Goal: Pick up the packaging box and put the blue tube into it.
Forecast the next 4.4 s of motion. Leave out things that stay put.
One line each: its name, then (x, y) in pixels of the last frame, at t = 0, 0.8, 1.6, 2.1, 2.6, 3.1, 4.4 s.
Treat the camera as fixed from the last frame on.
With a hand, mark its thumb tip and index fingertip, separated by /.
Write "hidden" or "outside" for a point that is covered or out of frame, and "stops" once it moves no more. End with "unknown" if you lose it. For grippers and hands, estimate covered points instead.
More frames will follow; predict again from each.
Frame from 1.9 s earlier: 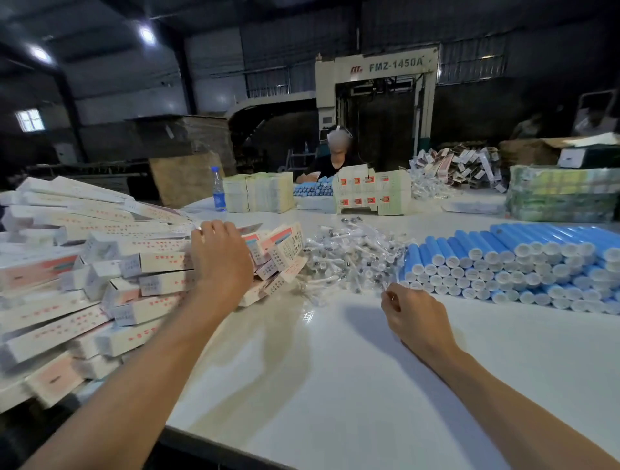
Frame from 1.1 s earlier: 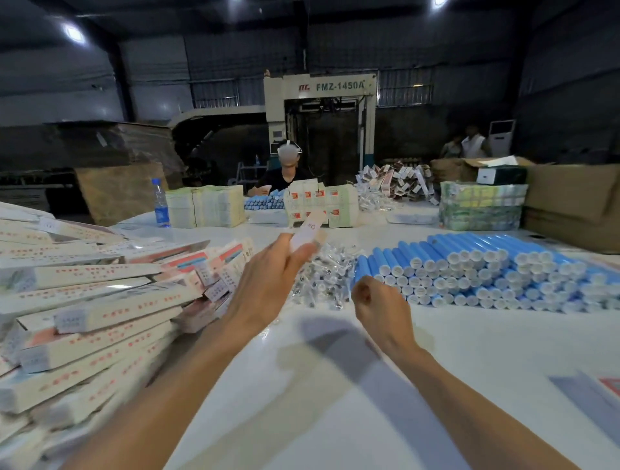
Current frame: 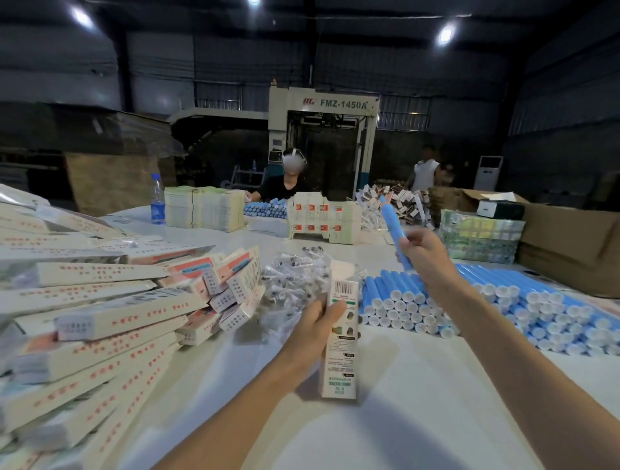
white and pink packaging box: (341, 334) (347, 343) (271, 311) (291, 313) (335, 333) (349, 336) (351, 341)
blue tube: (396, 233) (370, 260) hidden hidden hidden hidden hidden
small white part in clear wrapper: hidden hidden hidden hidden (368, 337) (394, 237) hidden
left hand: (343, 305)/(350, 300) (357, 310)/(362, 303) (258, 279)/(234, 267) (283, 277)/(273, 263) (337, 304)/(336, 295) (360, 310)/(351, 290) (364, 311)/(340, 271)
right hand: (404, 243)/(403, 243) (363, 269)/(369, 240) (323, 317)/(314, 305) (337, 329)/(326, 317) (376, 343)/(377, 353) (399, 227)/(418, 198) (377, 273)/(372, 265)

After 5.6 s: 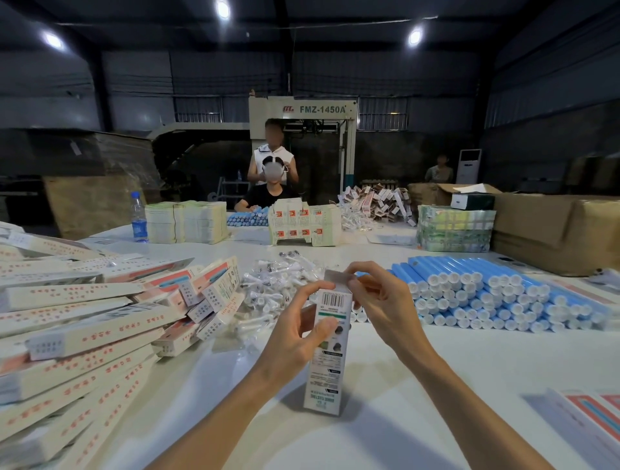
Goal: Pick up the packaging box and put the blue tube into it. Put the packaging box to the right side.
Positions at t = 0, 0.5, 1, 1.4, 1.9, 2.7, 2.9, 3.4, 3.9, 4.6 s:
white and pink packaging box: (328, 349) (328, 351) (329, 351) (326, 351) (323, 354) (364, 355) (465, 355) outside outside outside
left hand: (335, 317)/(328, 284) (336, 317)/(326, 282) (338, 317)/(327, 275) (330, 315)/(323, 280) (328, 316)/(321, 287) (347, 318)/(333, 290) (379, 352)/(382, 320) (408, 377)/(423, 378) (408, 377)/(425, 386) (400, 370)/(421, 377)
right hand: (349, 283)/(345, 276) (343, 279)/(343, 282) (344, 287)/(340, 287) (339, 294)/(332, 282) (335, 297)/(329, 285) (358, 327)/(342, 321) (444, 331)/(436, 313) outside outside outside

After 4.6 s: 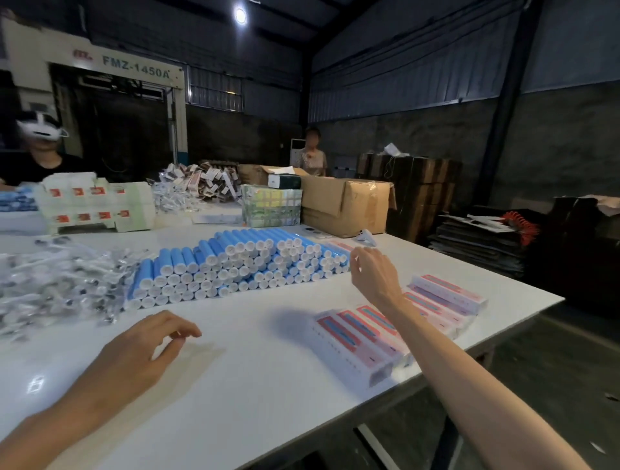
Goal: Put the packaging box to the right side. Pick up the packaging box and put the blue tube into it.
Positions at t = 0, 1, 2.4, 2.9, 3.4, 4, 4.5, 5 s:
white and pink packaging box: hidden outside (63, 314) (68, 323) (69, 329) (46, 329) (7, 322) (33, 321)
blue tube: hidden hidden hidden (139, 212) (93, 218) (40, 253) hidden hidden
left hand: (181, 340)/(198, 340) outside (67, 294)/(59, 282) (75, 293)/(69, 278) (82, 294)/(78, 285) (57, 291)/(48, 281) (13, 294)/(1, 286) (44, 298)/(35, 283)
right hand: (355, 257)/(354, 262) (48, 355)/(46, 366) (203, 250)/(205, 246) (142, 211)/(141, 218) (81, 226)/(117, 176) (64, 262)/(66, 238) (101, 302)/(113, 303) (126, 322)/(114, 302)

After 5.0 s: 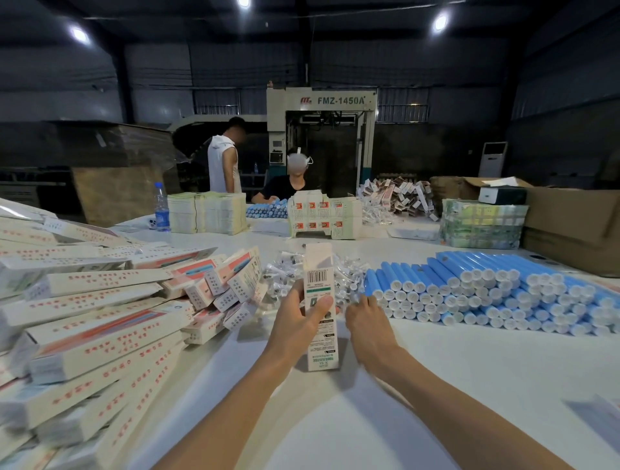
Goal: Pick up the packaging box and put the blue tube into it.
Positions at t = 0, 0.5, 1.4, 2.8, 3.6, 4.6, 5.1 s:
white and pink packaging box: (321, 312) (326, 315) (333, 323) (357, 343) (359, 347) (361, 350) (363, 333)
small white part in clear wrapper: hidden (367, 314) (341, 256) hidden hidden hidden hidden
left hand: (328, 296)/(323, 282) (333, 295)/(327, 283) (348, 300)/(341, 290) (367, 314)/(348, 275) (374, 322)/(346, 271) (365, 316)/(345, 281) (355, 303)/(328, 274)
right hand: (364, 326)/(355, 306) (373, 323)/(375, 318) (340, 259)/(335, 249) (377, 272)/(374, 262) (370, 273)/(372, 279) (362, 292)/(355, 283) (364, 299)/(339, 305)

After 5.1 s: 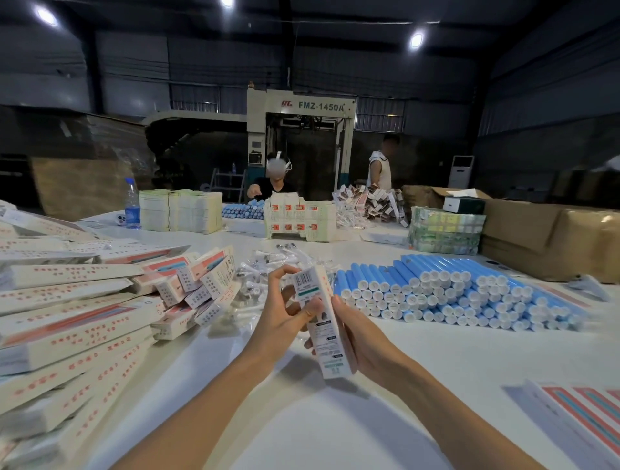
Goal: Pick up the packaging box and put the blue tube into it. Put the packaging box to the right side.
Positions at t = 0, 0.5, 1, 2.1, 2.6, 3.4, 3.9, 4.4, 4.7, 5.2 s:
white and pink packaging box: (325, 322) (547, 336) outside outside hidden hidden hidden hidden hidden hidden
white and pink packaging box: hidden hidden hidden hidden (44, 322) (270, 288) (316, 313) (312, 306) (318, 310) (318, 318)
blue tube: hidden hidden hidden hidden hidden hidden hidden hidden (390, 234) (338, 234)
left hand: (321, 298)/(298, 272) (371, 357)/(379, 357) (407, 372)/(416, 381) (343, 343)/(356, 347) (150, 295)/(133, 283) (290, 257)/(294, 264) (320, 294)/(320, 289) (314, 286)/(316, 281) (322, 291)/(323, 284) (325, 293)/(328, 291)
right hand: (330, 295)/(308, 300) (530, 321)/(533, 328) outside (386, 308)/(382, 316) (325, 332)/(322, 337) (328, 331)/(322, 331) (413, 261)/(412, 256) (417, 267)/(411, 262) (394, 241)/(397, 258) (330, 239)/(343, 227)

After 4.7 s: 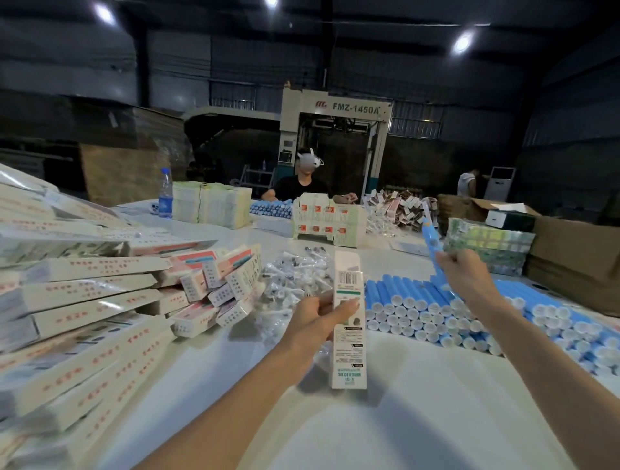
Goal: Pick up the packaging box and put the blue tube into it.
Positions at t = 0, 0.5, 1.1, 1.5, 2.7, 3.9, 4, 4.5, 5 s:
white and pink packaging box: (349, 326) (349, 335) (315, 309) (296, 298) (358, 340) (369, 357) stops
blue tube: (435, 247) (377, 242) hidden hidden hidden hidden hidden hidden hidden
small white part in clear wrapper: (335, 359) (335, 359) (335, 359) (329, 353) (376, 281) hidden hidden hidden hidden
left hand: (355, 305)/(356, 296) (360, 309)/(361, 306) (323, 290)/(323, 282) (299, 280)/(301, 275) (372, 321)/(361, 305) (386, 328)/(374, 287) (387, 329)/(376, 288) (386, 328)/(373, 283) (388, 332)/(365, 281)
right hand: (439, 256)/(441, 275) (368, 248)/(383, 236) (367, 268)/(367, 262) (323, 346)/(333, 352) (374, 274)/(364, 269) (399, 284)/(402, 272) (400, 287)/(398, 276) (397, 286)/(393, 284) (396, 297)/(395, 298)

